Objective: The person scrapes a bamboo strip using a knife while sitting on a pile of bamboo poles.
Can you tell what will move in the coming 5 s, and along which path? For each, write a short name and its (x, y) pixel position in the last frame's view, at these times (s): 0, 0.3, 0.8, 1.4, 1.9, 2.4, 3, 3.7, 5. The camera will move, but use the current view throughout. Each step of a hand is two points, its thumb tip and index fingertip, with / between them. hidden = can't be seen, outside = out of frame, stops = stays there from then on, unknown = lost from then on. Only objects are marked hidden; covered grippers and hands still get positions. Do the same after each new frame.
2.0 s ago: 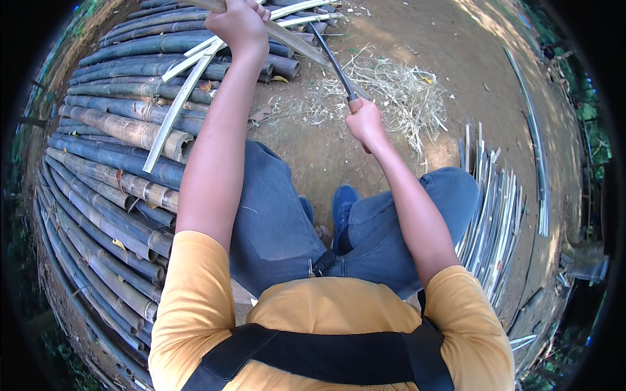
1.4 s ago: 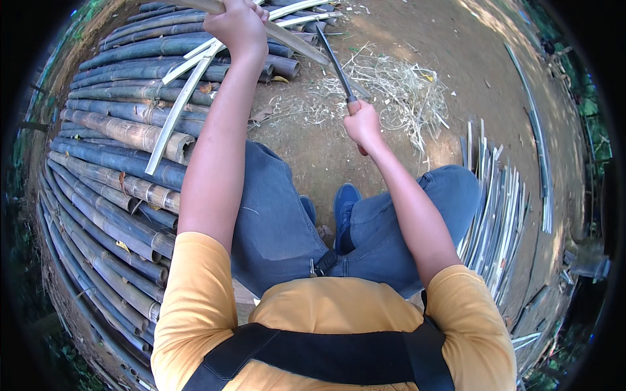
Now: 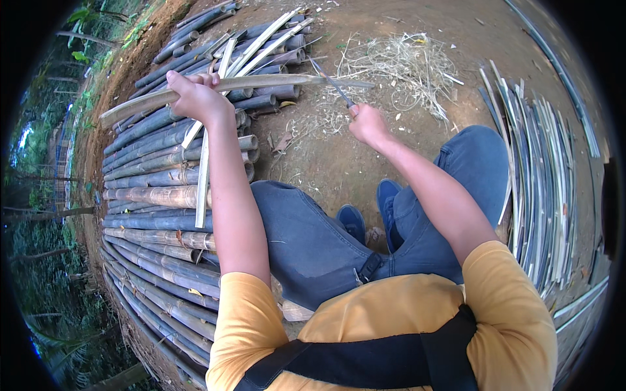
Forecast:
long pale bamboo strip: (235, 83) (239, 81) (232, 86) (233, 89) (233, 87) (239, 84) (223, 88) (222, 62) (206, 104)
long knife with wooden handle: (340, 92) (351, 94) (334, 100) (336, 94) (335, 96) (358, 96) (365, 98) (350, 106) (333, 124)
left hand: (171, 72)/(191, 85) (167, 75)/(190, 86) (158, 80)/(183, 88) (157, 86)/(177, 92) (160, 84)/(175, 89) (160, 87)/(180, 91) (154, 86)/(172, 93) (193, 51)/(189, 48) (142, 97)/(156, 100)
right hand: (354, 113)/(357, 115) (355, 116)/(358, 116) (354, 122)/(358, 120) (351, 117)/(354, 117) (355, 118)/(359, 119) (368, 116)/(372, 117) (374, 114)/(378, 117) (360, 126)/(361, 130) (345, 141)/(348, 142)

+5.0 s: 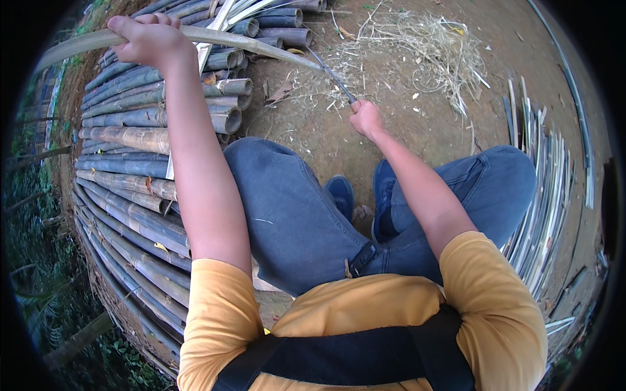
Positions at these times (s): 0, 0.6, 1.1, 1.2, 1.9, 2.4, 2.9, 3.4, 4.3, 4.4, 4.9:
long pale bamboo strip: (196, 34) (191, 42) (178, 52) (190, 43) (180, 52) (187, 47) (182, 52) (182, 52) (183, 46) (194, 43) (185, 46)
long knife with wooden handle: (340, 85) (337, 85) (313, 80) (334, 81) (334, 88) (348, 93) (332, 87) (340, 93) (330, 88) (354, 96) (351, 99)
left hand: (113, 24)/(131, 27) (107, 40)/(120, 38) (99, 50)/(114, 48) (103, 45)/(119, 45) (98, 52)/(118, 47) (100, 50)/(118, 49) (97, 53)/(117, 51) (97, 52)/(115, 49) (101, 45)/(104, 52) (110, 39)/(111, 51) (102, 45)/(112, 48)
right hand: (350, 106)/(352, 107) (346, 105)/(347, 105) (336, 104)/(338, 106) (342, 105)/(344, 106) (347, 107)/(349, 110) (353, 110)/(354, 112) (350, 110)/(352, 111) (354, 111)/(356, 113) (349, 112)/(351, 111) (360, 113)/(363, 113) (358, 118)/(362, 118)

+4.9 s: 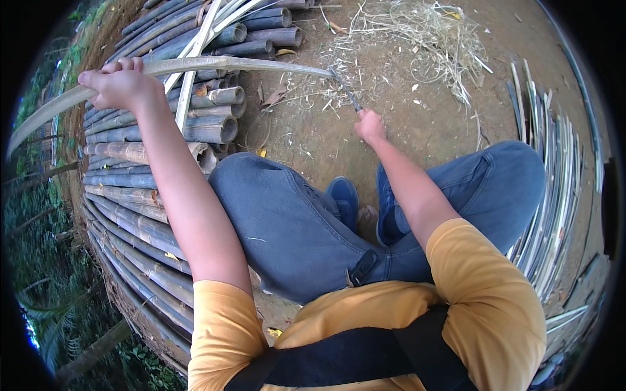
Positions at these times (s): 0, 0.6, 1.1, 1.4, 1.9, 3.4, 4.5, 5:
long pale bamboo strip: (168, 66) (172, 67) (164, 66) (145, 61) (140, 68) (150, 65) (182, 61) (210, 49)
long knife with wooden handle: (350, 97) (350, 97) (349, 98) (355, 122) (365, 97) (413, 66) (447, 86) (391, 68)
left hand: (84, 80)/(97, 78) (87, 78)/(93, 81) (81, 77)/(98, 70) (59, 114)/(69, 101) (61, 126)/(79, 100) (65, 103)/(86, 90) (93, 75)/(120, 68) (89, 76)/(132, 53)
right hand: (359, 116)/(363, 116) (363, 119)/(366, 118) (357, 123)/(361, 124) (355, 143)/(357, 145) (374, 125)/(374, 122) (424, 79)/(429, 86) (463, 113)/(464, 107) (412, 102)/(420, 102)

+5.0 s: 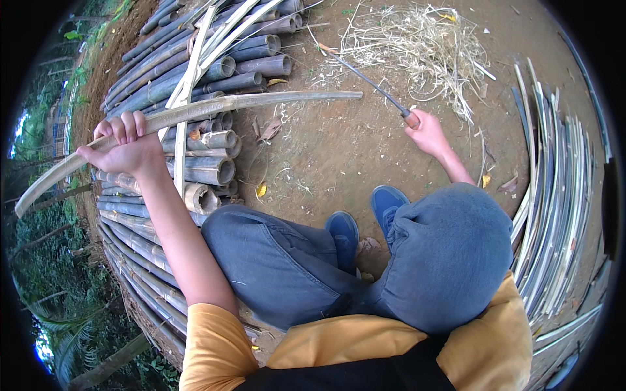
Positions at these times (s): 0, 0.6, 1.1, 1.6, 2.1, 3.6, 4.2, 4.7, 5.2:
long pale bamboo strip: (181, 113) (178, 116) (185, 114) (191, 112) (198, 108) (159, 120) stops
long knife with wooden handle: (381, 92) (348, 110) (346, 117) (349, 118) (357, 113) (286, 87) (303, 95) (291, 93) (299, 97)
left hand: (74, 159)/(106, 134) (82, 131)/(107, 127) (90, 139)/(107, 131) (94, 136)/(107, 126) (97, 127)/(108, 123) (93, 122)/(109, 123) (90, 124)/(117, 134) stops
right hand: (407, 128)/(415, 127) (388, 138)/(391, 133) (387, 142)/(389, 138) (380, 149)/(383, 144) (374, 144)/(377, 138) (343, 121)/(348, 113) (348, 129)/(352, 123) stops

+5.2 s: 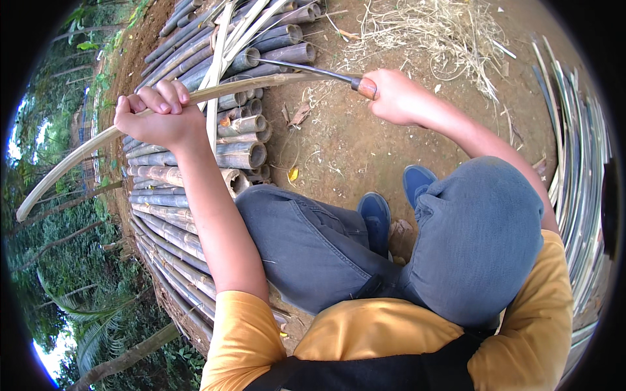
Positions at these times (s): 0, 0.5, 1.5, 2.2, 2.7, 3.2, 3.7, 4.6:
long pale bamboo strip: (196, 97) (201, 93) (204, 93) (214, 86) (209, 74) (197, 79) (202, 82) (207, 84)
long knife with wooden handle: (328, 73) (343, 75) (368, 78) (408, 85) (396, 64) (338, 73) (351, 76) (360, 78)
left hand: (121, 99)/(146, 110) (126, 99)/(149, 112) (123, 99)/(143, 113) (122, 95)/(140, 108) (103, 120)/(129, 85) (111, 109)/(139, 90) (114, 109)/(141, 96) (116, 114)/(141, 101)
right hand: (381, 101)/(381, 98) (382, 106)/(381, 102) (397, 97)/(399, 100) (429, 103)/(428, 104) (417, 93)/(422, 95) (387, 103)/(389, 98) (388, 108)/(386, 101) (396, 109)/(397, 105)

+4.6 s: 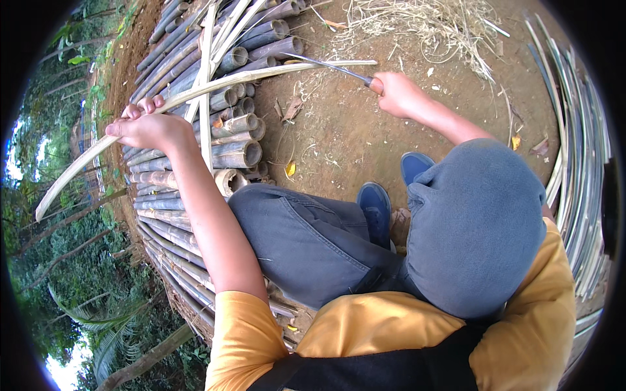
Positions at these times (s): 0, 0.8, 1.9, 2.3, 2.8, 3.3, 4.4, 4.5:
long knife with wooden handle: (342, 69) (343, 74) (373, 68) (393, 71) (346, 70) (367, 66) (378, 69) (378, 70)
right hand: (383, 98)/(383, 93) (384, 95)/(384, 95) (390, 86)/(393, 89) (408, 91)/(412, 94) (385, 95)/(386, 93) (384, 80)/(387, 82) (397, 89)/(398, 90) (397, 88)/(395, 87)

